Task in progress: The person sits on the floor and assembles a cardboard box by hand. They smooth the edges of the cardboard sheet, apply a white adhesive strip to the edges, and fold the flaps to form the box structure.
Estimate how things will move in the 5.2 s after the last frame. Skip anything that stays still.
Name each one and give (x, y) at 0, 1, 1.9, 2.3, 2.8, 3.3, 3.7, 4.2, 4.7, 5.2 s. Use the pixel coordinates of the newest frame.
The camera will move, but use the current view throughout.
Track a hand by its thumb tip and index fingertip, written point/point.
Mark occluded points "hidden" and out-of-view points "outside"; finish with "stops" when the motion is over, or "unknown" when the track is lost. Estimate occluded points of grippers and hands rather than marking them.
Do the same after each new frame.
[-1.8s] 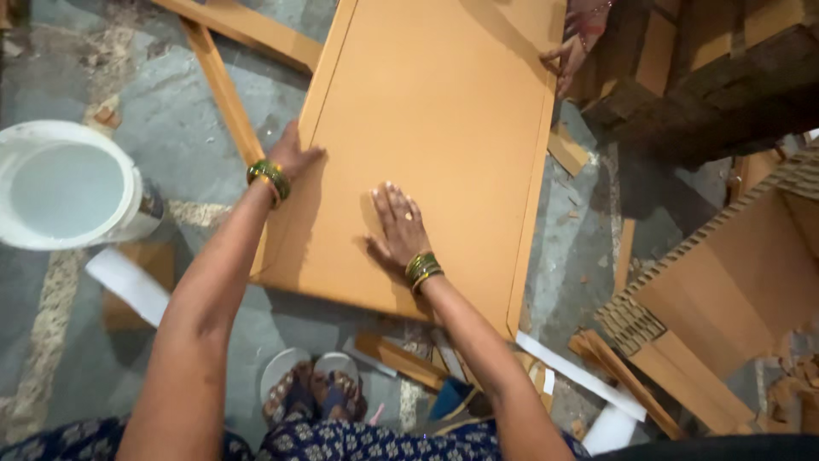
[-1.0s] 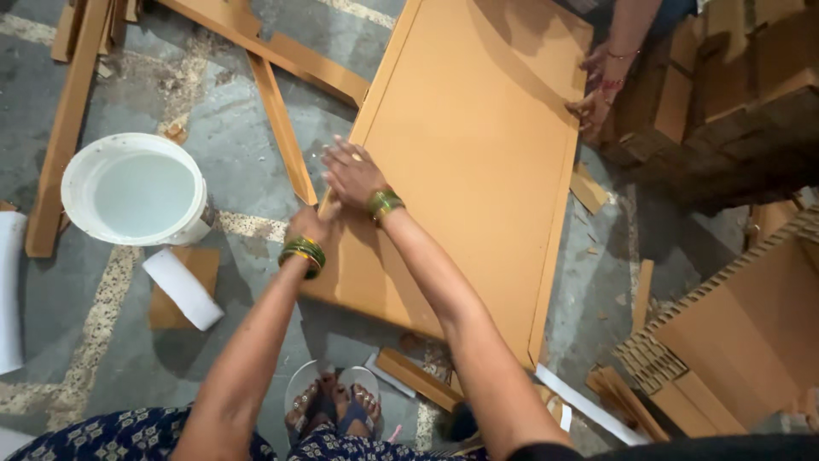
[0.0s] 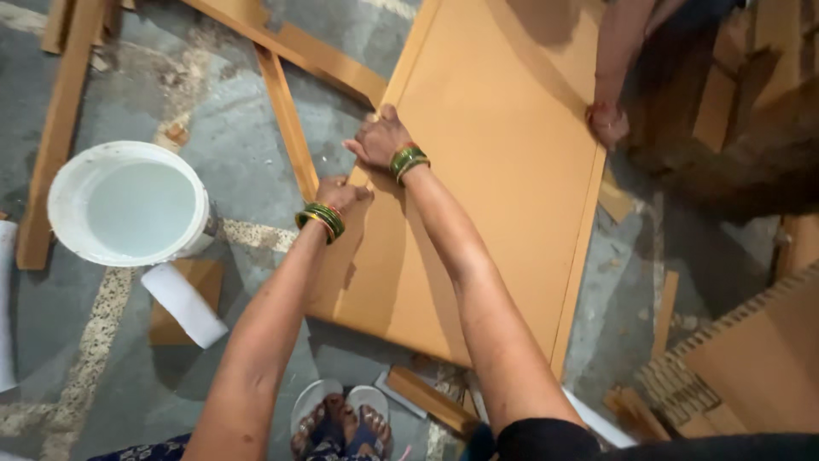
left hand: (368, 196)/(360, 196) (367, 115)/(365, 111) (352, 82)/(347, 99) (392, 96)/(364, 101) (362, 131)/(346, 152) (359, 153)/(339, 157) (335, 242)/(321, 236) (354, 222)/(330, 189) (355, 219)/(330, 182) (356, 212)/(328, 180)
right hand: (347, 149)/(367, 153) (389, 226)/(414, 193) (388, 230)/(412, 194) (390, 229)/(417, 193) (391, 222)/(417, 190) (393, 212)/(411, 190) (361, 203)/(329, 181) (365, 181)/(335, 159) (351, 137)/(358, 127) (344, 125)/(358, 111)

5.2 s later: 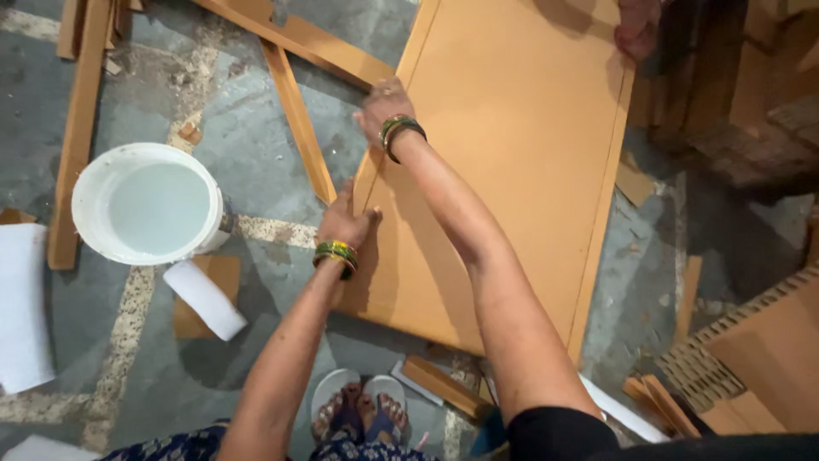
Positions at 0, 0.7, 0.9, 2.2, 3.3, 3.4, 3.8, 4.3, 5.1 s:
left hand: (375, 209)/(345, 175) (347, 233)/(341, 216) (322, 188)/(324, 185) (383, 102)/(384, 94) (354, 175)/(352, 166) (348, 178)/(346, 166) (376, 141)/(379, 126) (375, 80)/(390, 88) (370, 92)/(366, 116)
right hand: (361, 115)/(375, 99) (339, 216)/(345, 210) (331, 238)/(328, 220) (335, 263)/(335, 243) (329, 258)/(331, 237) (331, 256)/(335, 232) (333, 266)/(334, 233) (333, 275)/(338, 234) (344, 255)/(340, 233)

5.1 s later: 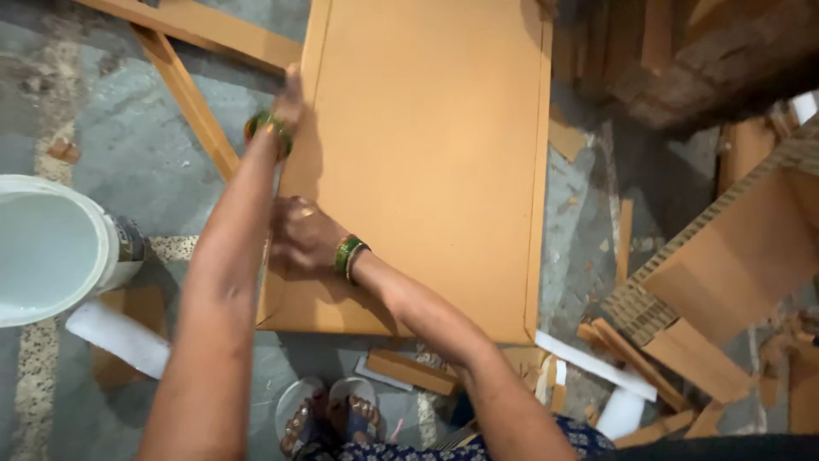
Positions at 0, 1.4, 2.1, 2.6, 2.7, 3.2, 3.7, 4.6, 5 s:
large brown cardboard panel: (422, 115) (420, 117) (420, 124) (419, 116) (416, 116) (416, 114) (411, 113) (422, 135) (417, 129)
left hand: (280, 69)/(285, 97) (280, 76)/(295, 86) (306, 89)/(289, 83) (297, 88)/(295, 87) (301, 87)/(297, 85) (297, 87)/(289, 84) (309, 208)/(280, 174) (310, 266)/(264, 245) (272, 228)/(265, 225)
right hand: (277, 248)/(270, 226) (249, 280)/(263, 260) (262, 289)/(257, 275) (264, 285)/(267, 273) (259, 283)/(244, 265) (262, 279)/(256, 267) (270, 106)/(282, 96) (256, 240)/(268, 235) (275, 214)/(265, 196)

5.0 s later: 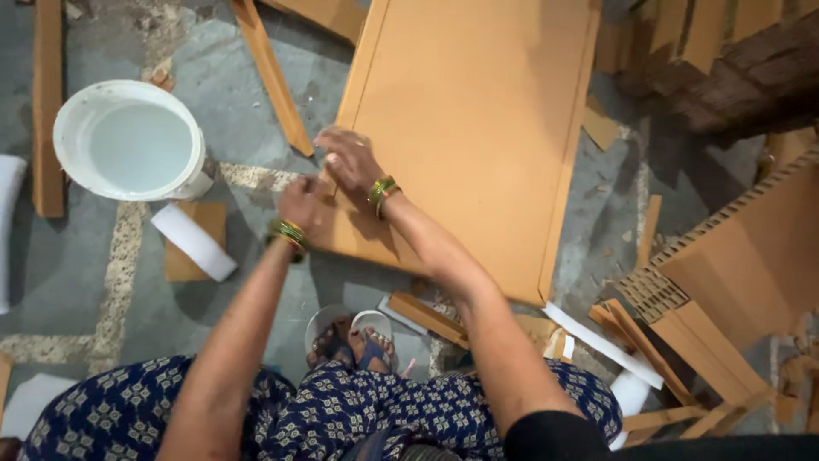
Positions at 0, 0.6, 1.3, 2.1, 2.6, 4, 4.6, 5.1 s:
large brown cardboard panel: (463, 96) (471, 85) (467, 80) (463, 78) (469, 79) (463, 77) (459, 90) (455, 91)
left hand: (324, 177)/(317, 177) (361, 155)/(351, 148) (378, 117)/(364, 111) (390, 76)/(351, 40) (368, 36)/(359, 36) (354, 131)/(332, 113) (332, 55)/(344, 70) (325, 19)/(322, 36)
right hand: (331, 159)/(324, 143) (370, 200)/(386, 152) (367, 200)/(383, 155) (365, 197)/(382, 151) (368, 190)/(385, 144) (338, 47)/(349, 32) (435, 193)/(439, 154) (435, 199)/(446, 160)

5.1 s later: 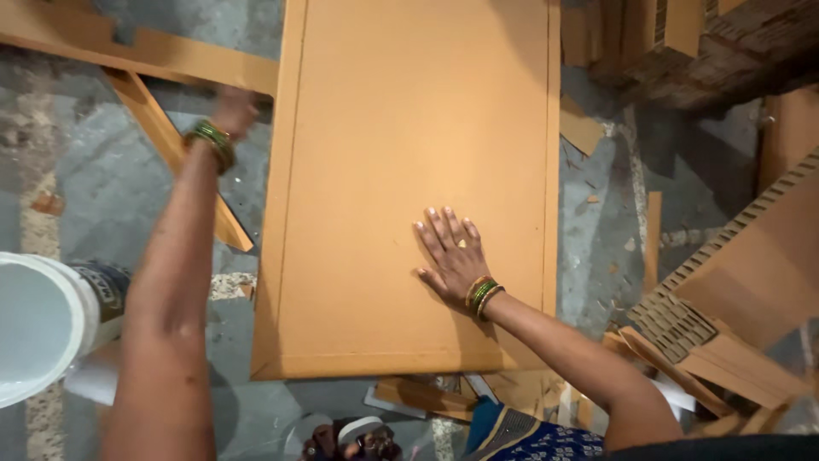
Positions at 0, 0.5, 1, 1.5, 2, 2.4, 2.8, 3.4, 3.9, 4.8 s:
large brown cardboard panel: (416, 138) (406, 137) (418, 140) (415, 132) (421, 129) (430, 135) (426, 130) (425, 140) (444, 131) (419, 149)
left hand: (247, 75)/(252, 90) (286, 53)/(231, 43) (284, 63)/(229, 50) (278, 34)/(252, 46) (333, 103)/(281, 90) (319, 124)/(274, 90) (323, 140)/(288, 108) (287, 206)/(254, 173) (283, 187)/(273, 192) (288, 268)/(277, 262)
right hand: (416, 268)/(420, 220) (420, 273)/(423, 222) (421, 269)/(425, 219) (421, 269)/(421, 216) (419, 266)/(422, 215) (418, 264)/(424, 214) (419, 261)/(425, 211) (416, 261)/(424, 211) (425, 276)/(416, 235) outside

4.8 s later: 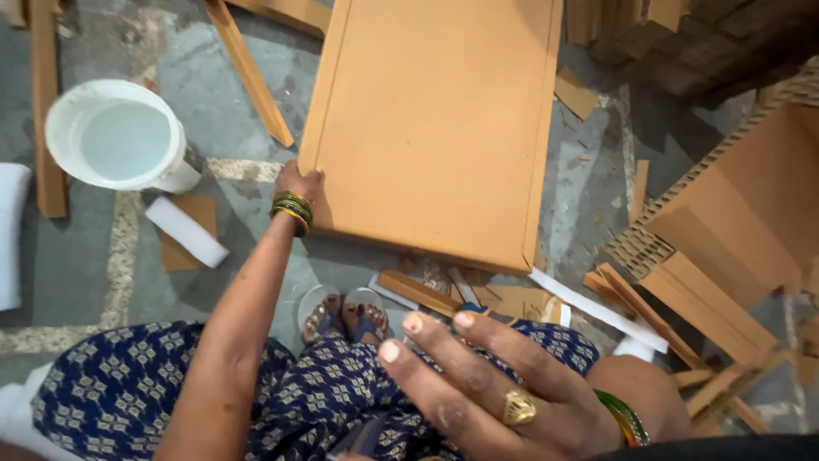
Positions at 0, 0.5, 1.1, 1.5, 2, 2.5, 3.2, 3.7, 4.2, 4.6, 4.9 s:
large brown cardboard panel: (435, 87) (447, 85) (439, 71) (433, 85) (432, 87) (433, 86) (435, 92) (435, 85) (436, 92) (434, 90) (431, 86)
left hand: (322, 170)/(313, 169) (317, 170)/(301, 167) (282, 117)/(289, 137) (280, 115)/(307, 140) (289, 106)/(287, 131) (286, 85)/(305, 118) (300, 62)/(310, 90) (319, 38)/(314, 82) (308, 44)/(316, 79) (317, 51)/(313, 78) (341, 48)/(334, 56)
right hand: (414, 389)/(391, 372) (361, 214)/(359, 179) (397, 197)/(404, 156) (397, 201)/(404, 159) (399, 202)/(405, 160) (401, 202)/(408, 160) (406, 211)/(414, 170) stops

